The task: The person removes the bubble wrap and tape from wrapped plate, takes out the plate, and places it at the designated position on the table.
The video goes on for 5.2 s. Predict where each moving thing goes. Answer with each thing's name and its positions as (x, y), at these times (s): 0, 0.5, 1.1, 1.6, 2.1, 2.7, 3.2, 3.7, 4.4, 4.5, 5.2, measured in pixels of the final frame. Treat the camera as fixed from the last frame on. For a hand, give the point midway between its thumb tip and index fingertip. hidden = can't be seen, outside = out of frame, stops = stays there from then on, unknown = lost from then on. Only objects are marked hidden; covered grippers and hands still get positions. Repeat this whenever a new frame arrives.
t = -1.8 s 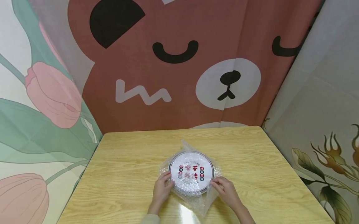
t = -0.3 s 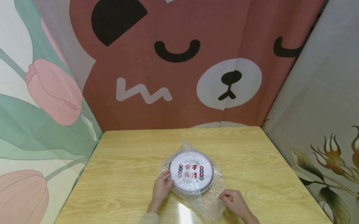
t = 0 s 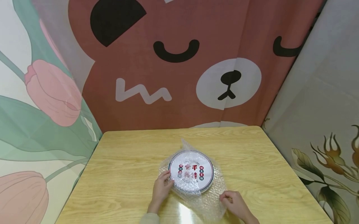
right hand: (224, 201) (222, 203) (221, 204) (218, 195) (219, 185) (213, 180) (210, 179) (206, 173) (202, 174) (201, 177) (196, 181)

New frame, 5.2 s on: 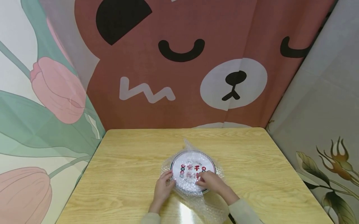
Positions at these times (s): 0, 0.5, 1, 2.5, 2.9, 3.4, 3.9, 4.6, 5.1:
right hand: (198, 182) (198, 181) (197, 180) (196, 182) (195, 183) (195, 184) (194, 186) (189, 193) (187, 198)

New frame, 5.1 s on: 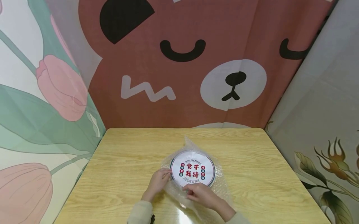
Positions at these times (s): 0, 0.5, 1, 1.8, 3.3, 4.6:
clear bubble wrap sheet: (195, 184) (195, 186) (195, 188) (195, 193) stops
right hand: (186, 195) (182, 202) (178, 212) outside (183, 203) (203, 148)

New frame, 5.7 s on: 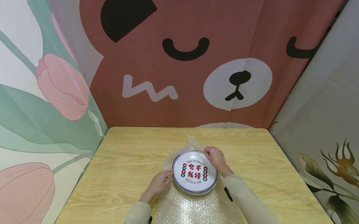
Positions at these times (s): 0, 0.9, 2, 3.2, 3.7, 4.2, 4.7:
right hand: (207, 152) (212, 148) (215, 160) (215, 155) (188, 150) (179, 148) (172, 149)

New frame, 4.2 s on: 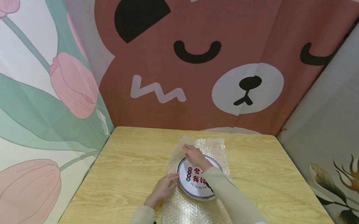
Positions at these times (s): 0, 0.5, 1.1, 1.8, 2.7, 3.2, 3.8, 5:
right hand: (185, 151) (178, 152) (172, 161) (171, 166) (174, 159) (177, 162) (187, 166) (209, 168)

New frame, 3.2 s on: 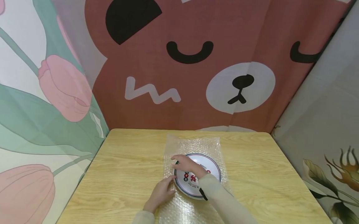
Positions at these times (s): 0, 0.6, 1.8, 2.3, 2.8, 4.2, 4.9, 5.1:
right hand: (173, 163) (183, 166) (205, 167) (212, 171) (218, 172) stops

